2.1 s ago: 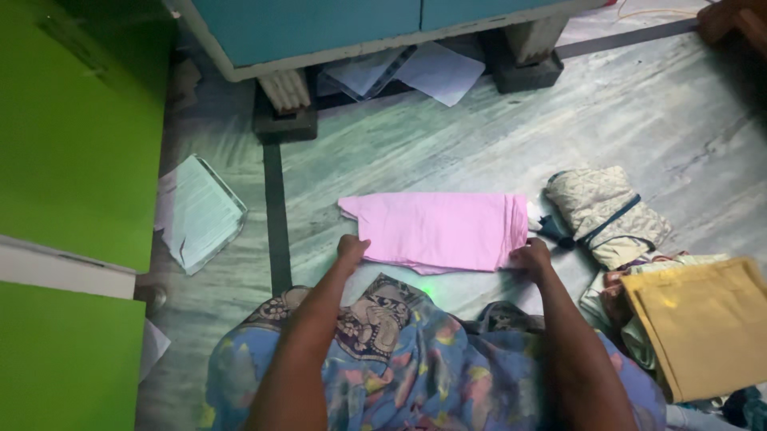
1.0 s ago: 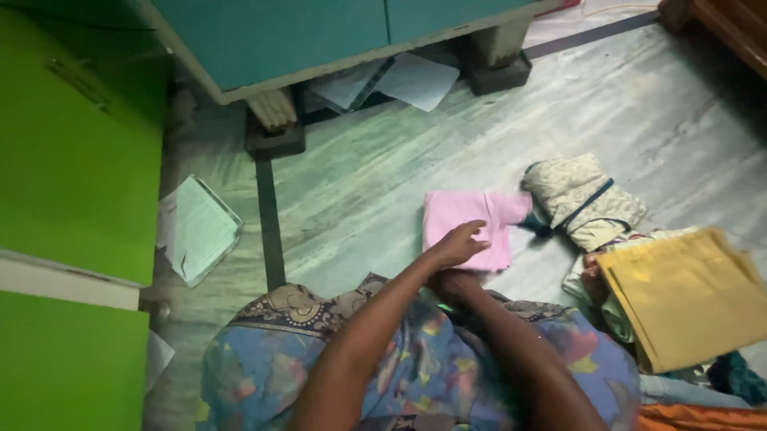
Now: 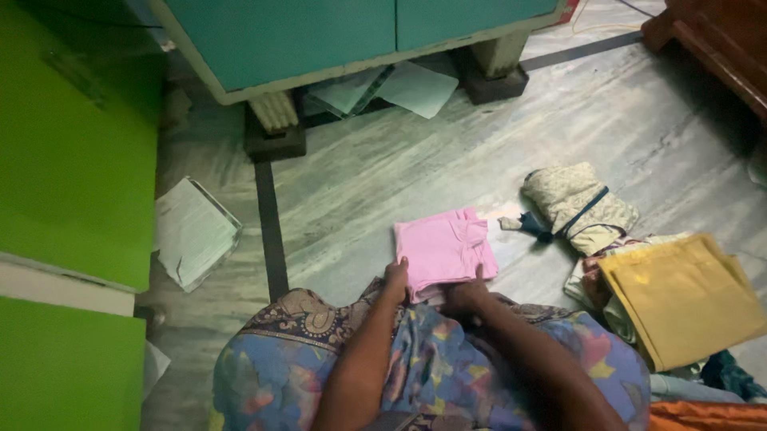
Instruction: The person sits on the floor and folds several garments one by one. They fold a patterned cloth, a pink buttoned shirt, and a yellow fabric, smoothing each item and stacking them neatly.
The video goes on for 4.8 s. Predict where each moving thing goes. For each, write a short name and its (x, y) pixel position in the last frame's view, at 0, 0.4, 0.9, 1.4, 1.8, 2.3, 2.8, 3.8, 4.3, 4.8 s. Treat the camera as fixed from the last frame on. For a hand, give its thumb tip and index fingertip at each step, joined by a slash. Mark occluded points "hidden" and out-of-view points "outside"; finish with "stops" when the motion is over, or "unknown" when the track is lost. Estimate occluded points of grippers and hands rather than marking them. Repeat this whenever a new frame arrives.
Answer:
pink folded shirt: (443, 249) (440, 252) (440, 248) (457, 242) (493, 189) (592, 197) stops
left hand: (407, 253)/(408, 262) (399, 251)/(399, 259) (401, 252)/(398, 259) (416, 241)/(436, 245) (419, 243)/(425, 249) (437, 260)/(433, 260) (440, 273)/(431, 265) (443, 319)/(430, 284) (445, 314)/(436, 302) (446, 341)/(435, 335)
right hand: (439, 310)/(443, 291) (496, 259)/(498, 259) (438, 279)/(437, 251) (432, 239)/(442, 226) (517, 188)/(517, 171) (611, 227)/(614, 235) (548, 219)/(569, 206) (502, 256)/(503, 244) (522, 275)/(520, 270) (517, 318)/(521, 306)

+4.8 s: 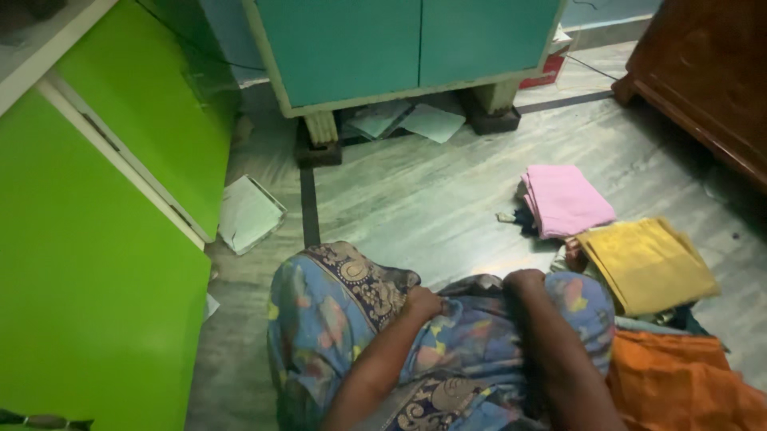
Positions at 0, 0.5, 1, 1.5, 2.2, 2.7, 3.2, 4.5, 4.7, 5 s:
yellow fabric: (646, 263) (646, 263) (646, 263) (646, 263) (646, 263) (646, 263) (646, 263) (646, 263) (635, 257) (576, 173)
left hand: (445, 304)/(437, 304) (454, 320)/(444, 313) (450, 321)/(440, 315) (445, 317)/(435, 312) (465, 305)/(446, 310) (451, 310)/(452, 304) (447, 307)/(448, 307) (443, 307)/(443, 296) (451, 291)/(449, 281) (451, 251)/(447, 221)
right hand: (504, 287)/(508, 282) (505, 286)/(509, 283) (503, 284)/(506, 283) (504, 282)/(504, 282) (492, 277)/(494, 276) (473, 279)/(483, 272) (479, 270)/(479, 269) (635, 247)/(641, 253) (687, 224)/(691, 221) (616, 145)/(613, 142)

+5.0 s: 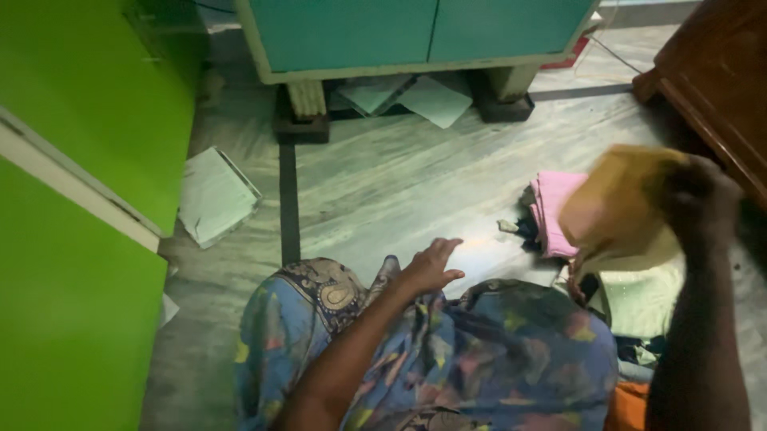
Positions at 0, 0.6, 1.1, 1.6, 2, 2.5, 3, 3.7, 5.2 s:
yellow fabric: (623, 210) (457, 245) (516, 228) (560, 240) (501, 234) (483, 116) (431, 220) (425, 235) (473, 181)
left hand: (462, 276)/(460, 241) (420, 249)/(408, 209) (368, 225)/(369, 221) (330, 199)/(331, 189) (335, 148)/(336, 152) (332, 101)/(338, 97) (343, 245)/(345, 245) (351, 252)/(353, 253) (219, 146)/(211, 147)
right hand: (677, 183)/(674, 177) (466, 211)/(454, 198) (626, 168)/(623, 158) (695, 162)/(699, 154) (639, 165)/(643, 159) (626, 127)/(629, 111) (513, 263)/(508, 264) (469, 270)/(471, 256) (628, 204)/(638, 185)

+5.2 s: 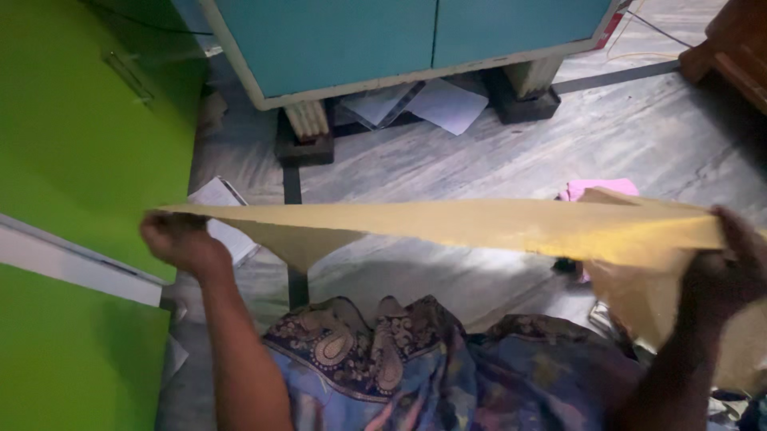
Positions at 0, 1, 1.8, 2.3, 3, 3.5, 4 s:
yellow fabric: (479, 225) (487, 177) (432, 249) (427, 247) (442, 237) (418, 250) (420, 252)
left hand: (174, 206)/(165, 208) (191, 212)/(193, 205) (252, 279)/(256, 275) (246, 277)/(243, 278) (244, 273)/(242, 269) (240, 281)/(233, 281) (251, 296)/(241, 300)
right hand: (692, 229)/(706, 205) (637, 192)/(634, 187) (573, 275)/(562, 271) (594, 256)/(615, 247) (631, 278)/(647, 256) (617, 259)/(621, 242) (627, 249)/(636, 258)

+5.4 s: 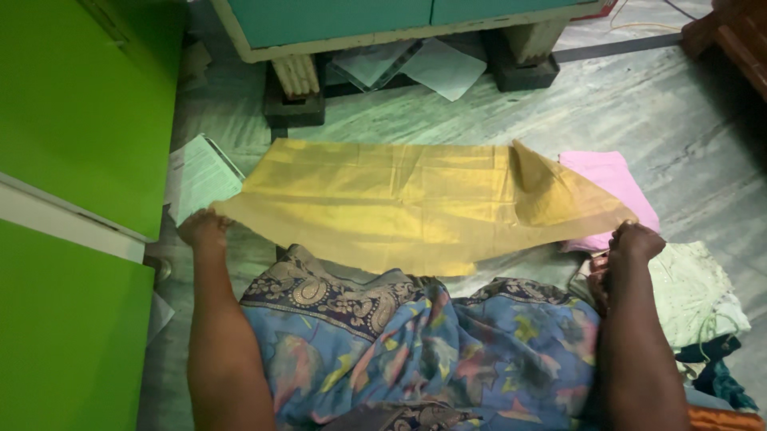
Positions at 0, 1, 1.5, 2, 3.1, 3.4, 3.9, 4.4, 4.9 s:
yellow fabric: (413, 204) (412, 191) (412, 196) (409, 196) (497, 149) (508, 160) (485, 171) (425, 184) (454, 123)
left hand: (219, 210)/(221, 214) (429, 222)/(430, 221) (435, 218)/(436, 217) (436, 223)/(440, 214) (347, 179)/(348, 171) (325, 162)/(328, 154) (202, 136)/(170, 84) (261, 76)/(261, 77) (299, 118)/(299, 113)
right hand: (627, 217)/(628, 217) (446, 226)/(449, 221) (440, 227)/(440, 222) (442, 224)/(442, 204) (674, 44)/(653, 48) (746, 61)/(741, 57) outside (580, 73)/(582, 74) (620, 114)/(621, 107)

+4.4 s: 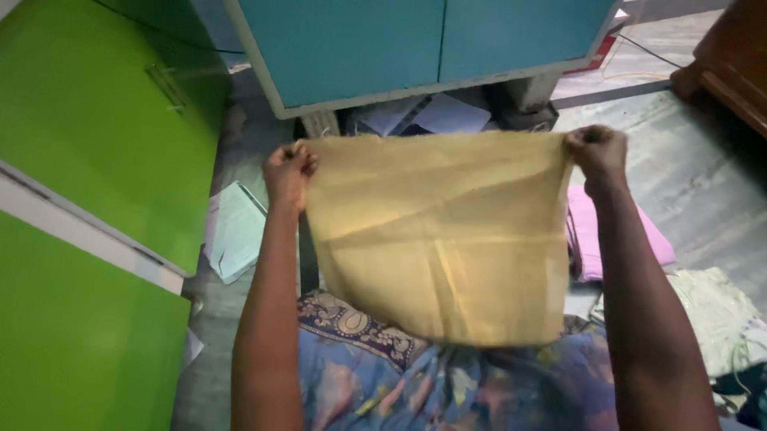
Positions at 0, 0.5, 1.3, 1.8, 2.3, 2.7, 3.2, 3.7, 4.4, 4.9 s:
yellow fabric: (440, 233) (463, 181) (439, 263) (440, 268) (449, 251) (459, 272) (450, 267) (440, 270) (423, 341) (427, 354)
left hand: (303, 148)/(302, 149) (330, 181)/(330, 176) (338, 297)/(342, 293) (338, 291)/(342, 290) (329, 240)/(332, 237) (326, 212)/(327, 211) (344, 208)/(343, 214) (292, 267)/(301, 273) (455, 244)/(456, 237) (477, 250)/(473, 173)
right hand: (566, 138)/(568, 139) (606, 170)/(606, 164) (547, 294)/(545, 301) (550, 293)/(549, 300) (601, 260)/(601, 259) (647, 218)/(641, 209) (545, 199)/(547, 200) (669, 267)/(655, 281) (474, 248)/(476, 242) (473, 262)/(469, 246)

